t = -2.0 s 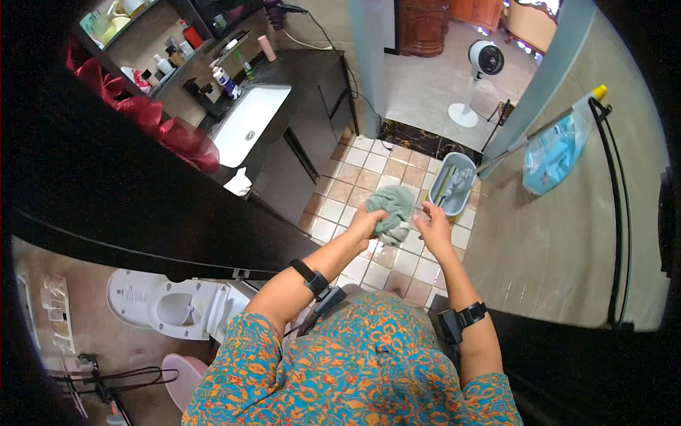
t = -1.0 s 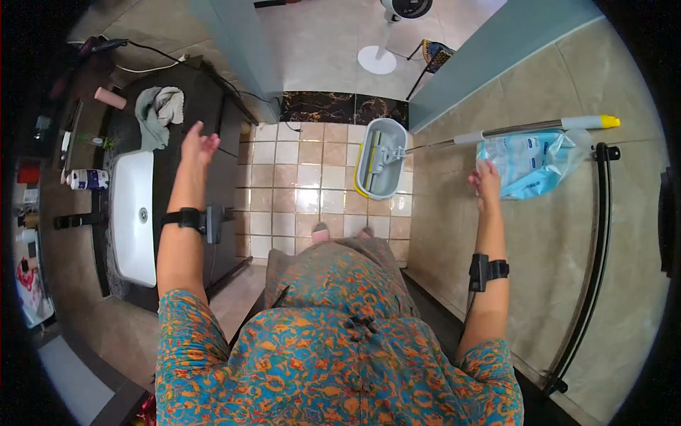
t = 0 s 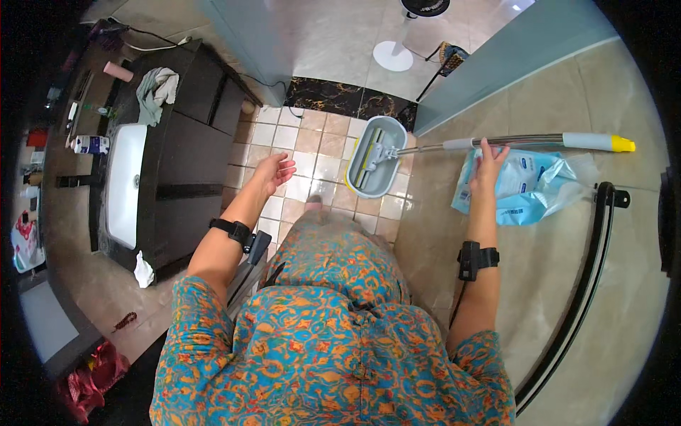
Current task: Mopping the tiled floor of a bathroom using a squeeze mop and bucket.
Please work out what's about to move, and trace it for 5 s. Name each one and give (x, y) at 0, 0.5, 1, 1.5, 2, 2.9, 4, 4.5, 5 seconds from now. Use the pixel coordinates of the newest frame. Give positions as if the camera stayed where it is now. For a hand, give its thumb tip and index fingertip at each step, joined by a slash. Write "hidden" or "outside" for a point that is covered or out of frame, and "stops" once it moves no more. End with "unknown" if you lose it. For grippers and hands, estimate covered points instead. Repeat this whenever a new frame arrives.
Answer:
grey and yellow squeeze mop: (459, 144) (422, 136) (427, 200) (405, 272) (372, 291) (369, 333) (378, 304) stops
left hand: (284, 155)/(288, 156) (398, 140)/(403, 123) (438, 238)/(451, 237) (390, 199)/(392, 201) (356, 187)/(357, 186) (385, 174)/(378, 175) (361, 180)/(363, 184) (363, 180)/(363, 181) (376, 175)/(357, 168)
right hand: (483, 139)/(498, 142) (455, 138)/(458, 133) (470, 235)/(486, 206) (399, 312)/(406, 317) (357, 334)/(365, 338) (358, 373)/(358, 381) (371, 336)/(366, 345) (374, 334)/(370, 344) (373, 338)/(371, 349)

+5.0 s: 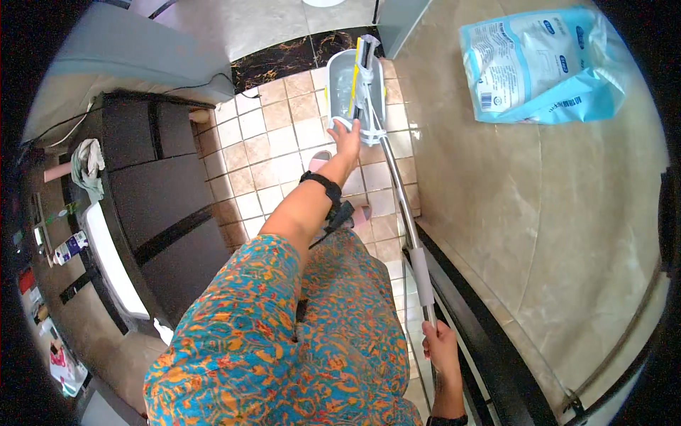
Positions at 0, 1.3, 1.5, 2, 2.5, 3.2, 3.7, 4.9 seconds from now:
grey and yellow squeeze mop: (421, 276) (423, 264) (433, 268) (357, 140) (333, 120) (277, 52) (305, 137) (326, 103)
left hand: (357, 119)/(333, 120) (416, 227)/(421, 223) (423, 224)/(426, 222) (347, 120)/(351, 119) (363, 175)/(362, 176) (300, 93)/(305, 95) (332, 182)/(339, 180) (344, 151)/(348, 150)
right hand: (425, 323)/(426, 336) (429, 318)/(429, 331) (437, 322)/(439, 335) (397, 253)/(407, 222) (408, 283)/(412, 253) (330, 163)/(343, 140) (375, 280)/(388, 256) (384, 253)/(394, 234)

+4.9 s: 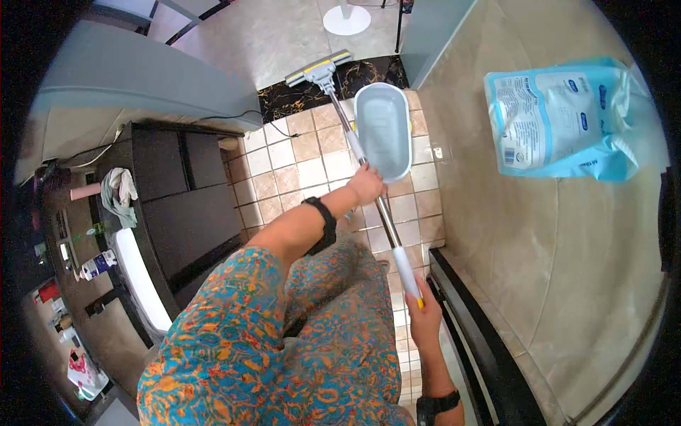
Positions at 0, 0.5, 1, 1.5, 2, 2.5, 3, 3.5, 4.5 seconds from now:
grey and yellow squeeze mop: (355, 147) (379, 145) (312, 109) (263, 68) (325, 139) (371, 216) (327, 229) (307, 221) (268, 164)
left hand: (373, 191)/(376, 190) (399, 198)/(403, 200) (347, 152)/(349, 150) (309, 117)/(309, 97) (360, 175)/(368, 162) (415, 243)/(413, 237) (374, 237)/(371, 233) (357, 225)/(356, 218) (327, 135)/(323, 135)
right hand: (410, 294)/(419, 277) (428, 315)/(438, 295) (399, 231)/(404, 212) (325, 144)/(332, 129) (416, 282)/(421, 256) (486, 354)/(491, 326) (467, 325)/(462, 298) (457, 298)/(453, 274) (376, 3)/(388, 2)

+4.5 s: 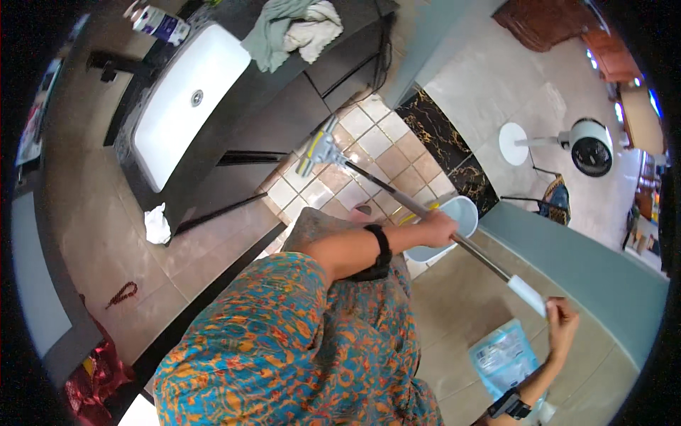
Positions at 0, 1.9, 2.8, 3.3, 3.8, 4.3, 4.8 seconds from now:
grey and yellow squeeze mop: (411, 204) (472, 105) (403, 119) (447, 111) (377, 253) (423, 201) (426, 222)
left hand: (449, 239)/(446, 234) (524, 116)/(518, 107) (452, 108)/(445, 107) (483, 78)/(477, 76) (399, 216)/(396, 214) (447, 153)/(440, 154) (446, 172)/(441, 174)
right hand: (549, 302)/(550, 303) (601, 104)/(595, 91) (539, 85)/(518, 71) (536, 18)/(516, 12) (462, 160)/(437, 158) (504, 79)/(479, 80) (496, 102)/(477, 105)

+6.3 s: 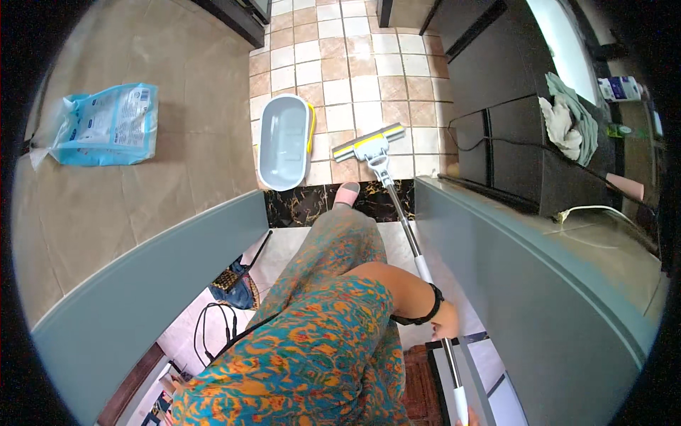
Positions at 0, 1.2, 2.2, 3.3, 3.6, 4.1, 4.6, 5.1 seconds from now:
grey and yellow squeeze mop: (424, 271) (348, 98) (380, 124) (357, 132) (351, 141) (339, 156) stops
pale blue bucket with yellow handle: (285, 142) (285, 142) (286, 150) (328, 190) (335, 205) (329, 208) (327, 209) (324, 211)
left hand: (429, 340)/(433, 331) (315, 190)/(313, 190) (287, 189)/(287, 189) (344, 235)/(341, 234) (348, 253)/(342, 249) (341, 251)/(336, 248) (330, 254)/(325, 252) (314, 257)/(309, 253)
right hand: (457, 424)/(464, 424) (415, 233)/(423, 221) (412, 263)/(421, 254) (404, 251)/(409, 246) (399, 248)/(405, 243) (389, 245)/(395, 244) stops

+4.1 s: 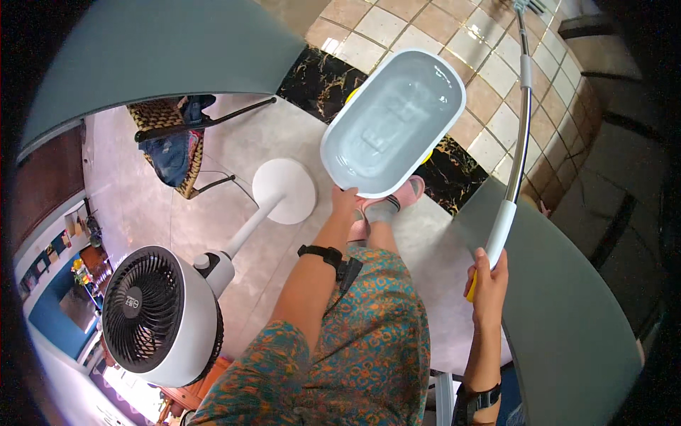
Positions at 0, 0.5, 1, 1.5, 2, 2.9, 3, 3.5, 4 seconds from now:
grey and yellow squeeze mop: (526, 72) (521, 71) (519, 73) (515, 71) (518, 75) (514, 69) (518, 75) (503, 167) (491, 276)
pale blue bucket with yellow handle: (393, 122) (385, 123) (375, 122) (378, 121) (374, 122) (341, 160) stops
left hand: (357, 188)/(350, 179) (336, 180)/(331, 173) (311, 169)/(308, 160) (410, 169)/(407, 144) (401, 159)/(402, 154) (334, 205)/(344, 195) (337, 203)/(351, 188) (470, 243)/(504, 236) (462, 331)/(472, 327)
right hand: (483, 248)/(482, 251) (480, 248)/(483, 248) (478, 252)/(483, 244) (460, 250)/(468, 240) (457, 254)/(465, 246) (451, 260)/(459, 255) (446, 270)/(455, 264) (400, 390)/(418, 375) outside/(432, 423)

